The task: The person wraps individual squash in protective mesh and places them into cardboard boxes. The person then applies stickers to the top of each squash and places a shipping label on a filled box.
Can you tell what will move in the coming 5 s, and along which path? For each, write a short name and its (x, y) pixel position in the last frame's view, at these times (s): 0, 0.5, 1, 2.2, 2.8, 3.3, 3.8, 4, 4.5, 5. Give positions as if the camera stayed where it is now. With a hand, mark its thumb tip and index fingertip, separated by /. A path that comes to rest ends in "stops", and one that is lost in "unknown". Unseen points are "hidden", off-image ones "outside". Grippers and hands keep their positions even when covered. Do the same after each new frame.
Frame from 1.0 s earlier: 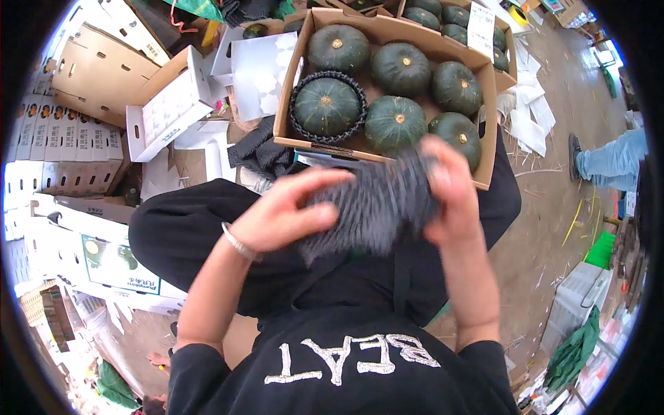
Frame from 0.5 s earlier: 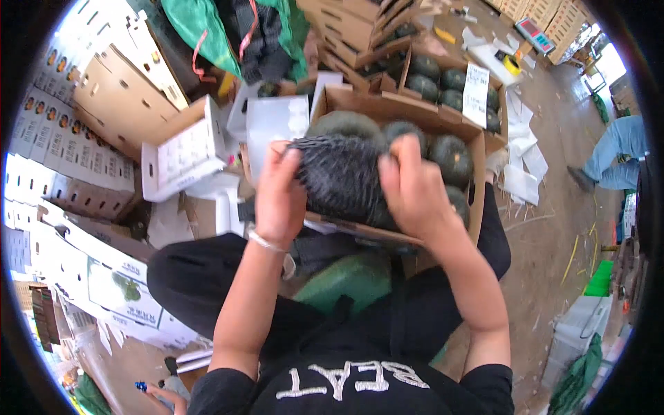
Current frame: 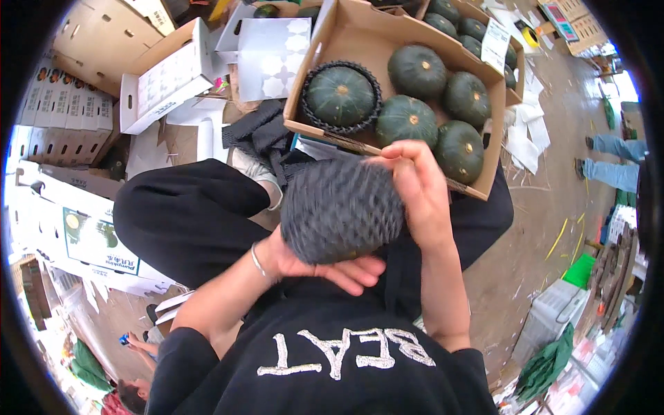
dark green squash: (342, 215) (337, 202) (352, 188) (361, 44) stops
black foam mesh sleeve: (342, 207) (337, 198) (332, 173) (360, 46) stops
dark green squash: (407, 123) (407, 123) (407, 123) (407, 123) (407, 123) (407, 123) (407, 123) (413, 136) (359, 238) (355, 218)
black foam mesh sleeve: hidden hidden hidden hidden (343, 239) (353, 248) (408, 134) (402, 167) (360, 223) (355, 214)
left hand: (314, 185)/(358, 200) (320, 226)/(295, 152) (346, 220)/(300, 131) (318, 189)/(320, 171) (329, 202)/(338, 198) (331, 215)/(363, 176) (400, 120)/(400, 127) (347, 136)/(354, 135) (338, 202)/(375, 232) (344, 242)/(318, 173)
right hand: (403, 166)/(392, 153) (364, 248)/(383, 161) (354, 228)/(332, 155) (390, 222)/(392, 208) (378, 234)/(373, 218) (390, 249)/(398, 234) (429, 111)/(434, 110) (444, 158)/(455, 156) (407, 199)/(394, 191) (366, 258)/(394, 181)

